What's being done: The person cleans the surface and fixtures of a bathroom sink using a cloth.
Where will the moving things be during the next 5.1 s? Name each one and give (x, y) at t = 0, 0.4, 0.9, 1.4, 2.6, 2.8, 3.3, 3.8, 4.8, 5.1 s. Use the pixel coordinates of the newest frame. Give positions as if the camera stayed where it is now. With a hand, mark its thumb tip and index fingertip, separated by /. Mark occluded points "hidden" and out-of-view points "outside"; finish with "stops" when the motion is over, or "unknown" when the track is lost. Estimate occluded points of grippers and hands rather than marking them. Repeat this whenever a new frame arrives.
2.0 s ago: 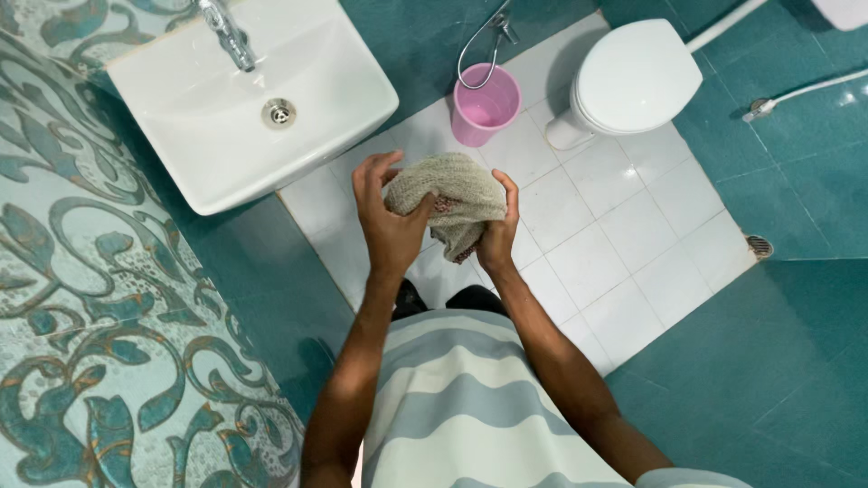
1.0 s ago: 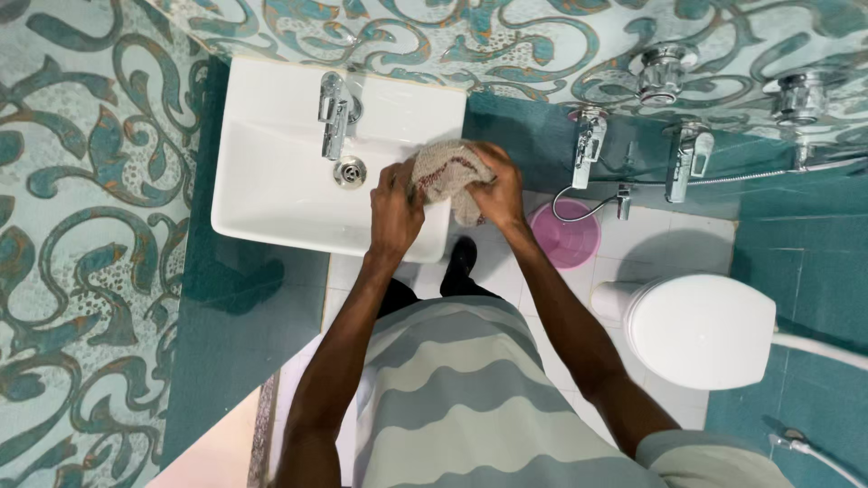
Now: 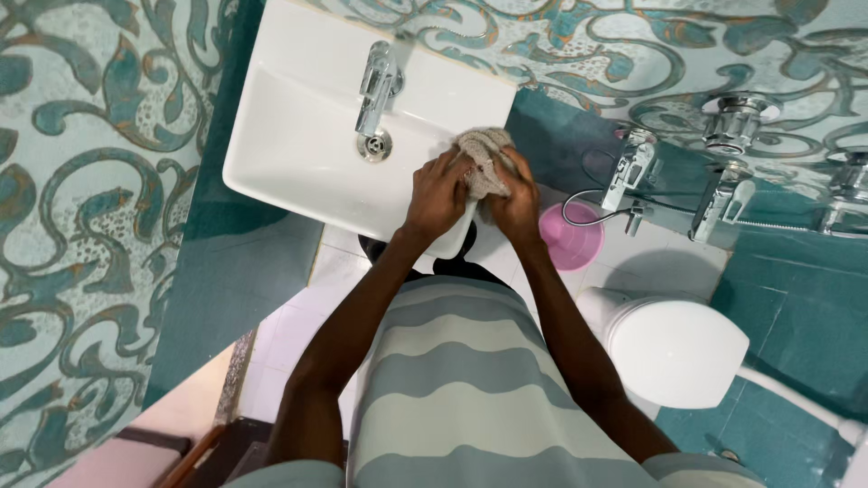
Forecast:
beige cleaning cloth: (484, 160) (443, 196) (343, 231) (222, 189) (275, 166) (352, 190) (438, 167) (397, 209) (229, 109) (288, 179)
left hand: (465, 188)/(474, 164) (425, 223)/(427, 198) (329, 254)/(333, 226) (226, 218)/(213, 192) (268, 187)/(267, 165) (335, 201)/(343, 183) (419, 194)/(429, 172) (389, 226)/(373, 204) (208, 120)/(205, 74) (250, 187)/(249, 152)
right hand: (499, 196)/(494, 161) (471, 222)/(446, 185) (354, 281)/(358, 240) (242, 226)/(225, 191) (294, 187)/(291, 151) (377, 214)/(359, 191) (455, 179)/(437, 163) (404, 222)/(407, 196) (229, 133)/(251, 85) (298, 181)/(303, 158)

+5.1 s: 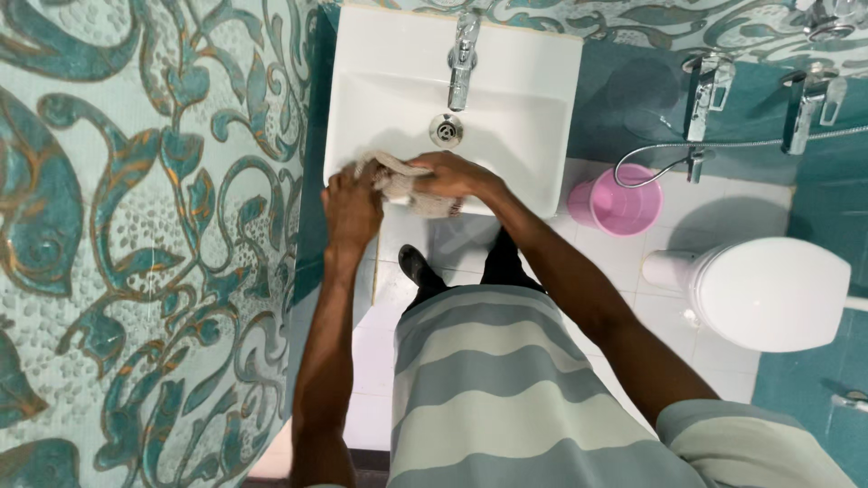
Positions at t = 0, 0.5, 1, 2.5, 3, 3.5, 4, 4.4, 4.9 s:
beige cleaning cloth: (407, 186) (550, 170) (593, 51) (591, 108) (592, 160) (594, 150) (388, 148) (342, 112) (343, 129)
left hand: (378, 198)/(375, 165) (535, 202)/(536, 179) (563, 98)/(590, 48) (558, 133)/(552, 119) (578, 187)/(572, 178) (592, 177)/(584, 153) (391, 169)/(379, 146) (331, 108)/(325, 78) (328, 120)/(340, 103)
right hand: (416, 186)/(411, 166) (561, 194)/(555, 157) (604, 81)/(608, 47) (572, 139)/(578, 120) (600, 176)/(596, 142) (602, 181)/(595, 156) (407, 181)/(398, 145) (346, 122)/(336, 95) (352, 141)/(355, 121)

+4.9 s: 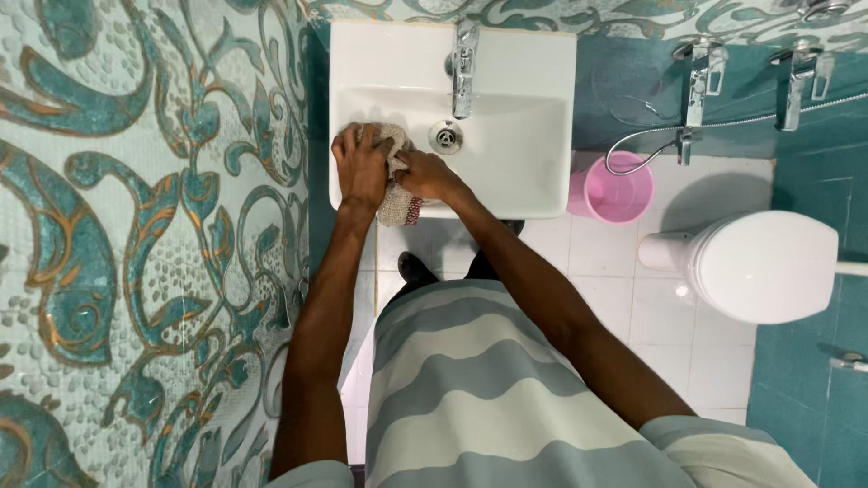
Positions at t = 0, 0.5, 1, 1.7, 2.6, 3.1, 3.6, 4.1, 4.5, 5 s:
beige cleaning cloth: (391, 165) (351, 172) (505, 201) (400, 169) (412, 172) (417, 50) (377, 9) (326, 115) (379, 192) (566, 190)
left hand: (378, 159)/(390, 142) (351, 198)/(344, 168) (477, 201)/(474, 188) (398, 190)/(394, 169) (403, 188)/(402, 167) (395, 64)/(396, 38) (358, 35)/(360, 6) (333, 145)/(317, 122) (397, 224)/(382, 206) (549, 223)/(555, 205)
right hand: (398, 177)/(399, 154) (387, 204)/(361, 163) (517, 199)/(497, 181) (423, 190)/(402, 146) (427, 194)/(421, 164) (405, 95)/(420, 51) (387, 45)/outside (356, 114)/(313, 90) (413, 209)/(381, 184) (559, 243)/(565, 215)

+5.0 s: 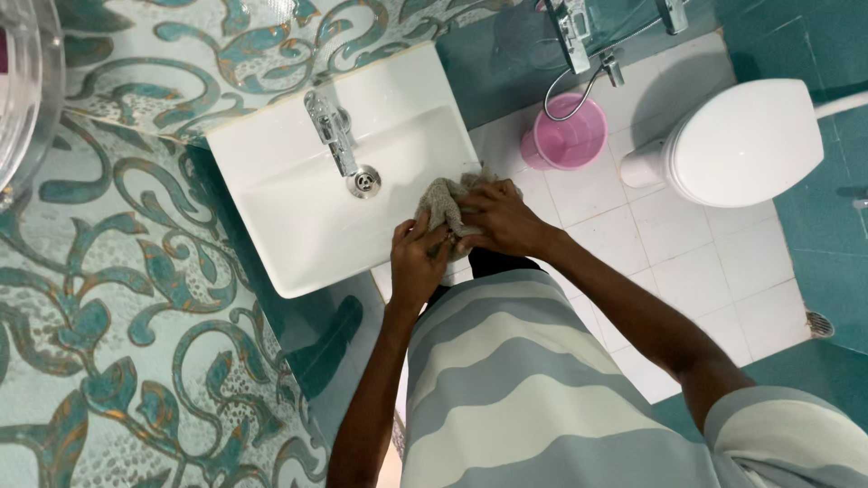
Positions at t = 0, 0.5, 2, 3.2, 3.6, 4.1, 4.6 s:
beige cleaning cloth: (449, 206) (486, 90) (513, 124) (449, 202) (340, 201) (375, 175) (426, 213)
left hand: (448, 242)/(445, 224) (488, 118)/(493, 95) (516, 164)/(513, 147) (464, 231)/(446, 212) (366, 238)/(349, 218) (360, 193)/(367, 171) (415, 235)/(410, 224)
right hand: (466, 256)/(461, 227) (491, 107)/(486, 85) (527, 159)/(512, 125) (467, 213)/(457, 200) (368, 235)/(345, 213) (367, 201)/(372, 164) (452, 232)/(432, 209)

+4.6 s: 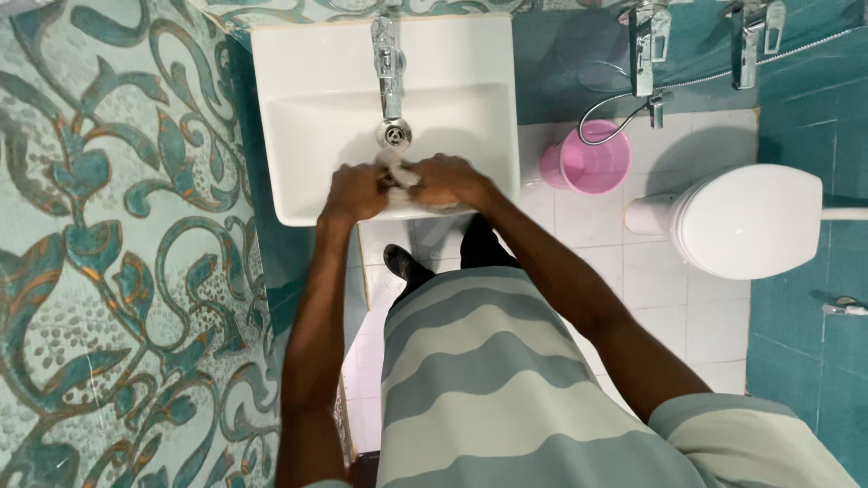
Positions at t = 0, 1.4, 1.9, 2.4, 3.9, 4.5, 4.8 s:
beige cleaning cloth: (399, 175) (435, 147) (327, 139) (430, 177) (349, 128) (464, 149) (359, 148)
left hand: (381, 193)/(381, 180) (420, 175)/(419, 146) (310, 160)/(319, 133) (420, 194)/(414, 166) (360, 164)/(350, 147) (457, 174)/(445, 161) (348, 168)/(345, 158)
right hand: (418, 201)/(408, 173) (456, 173)/(432, 150) (345, 178)/(332, 137) (454, 196)/(438, 167) (364, 155)/(357, 121) (463, 174)/(458, 149) (366, 175)/(357, 144)

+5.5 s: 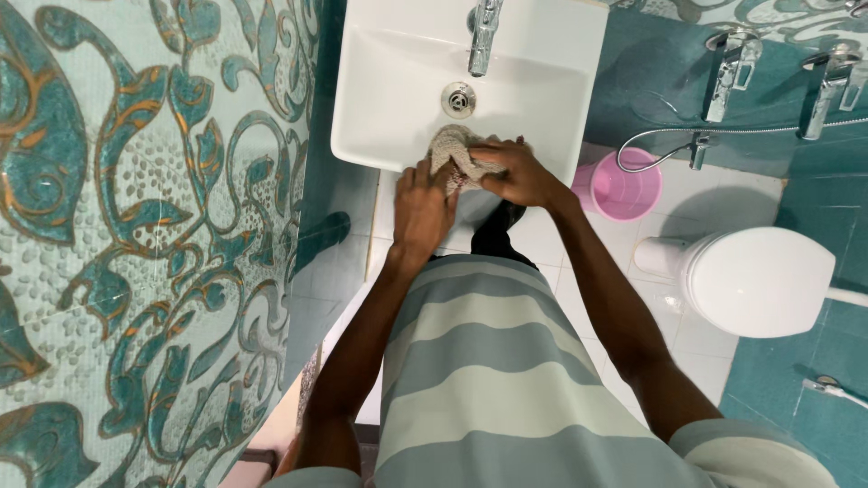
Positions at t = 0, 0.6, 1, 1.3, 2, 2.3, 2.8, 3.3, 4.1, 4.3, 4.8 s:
beige cleaning cloth: (458, 155) (508, 166) (425, 151) (364, 129) (407, 177) (410, 180) (415, 178) (415, 169) (408, 161) stops
left hand: (454, 194)/(446, 162) (501, 199)/(500, 168) (409, 188)/(412, 155) (358, 169)/(355, 131) (406, 205)/(395, 174) (406, 192)/(401, 170) (424, 195)/(406, 170) (420, 189)/(409, 163) stops
right hand: (485, 184)/(468, 152) (525, 188)/(523, 157) (442, 179)/(433, 151) (386, 160)/(378, 123) (421, 203)/(409, 173) (423, 203)/(416, 178) (424, 200)/(421, 177) (427, 190)/(426, 170) (421, 180)/(417, 159) stops

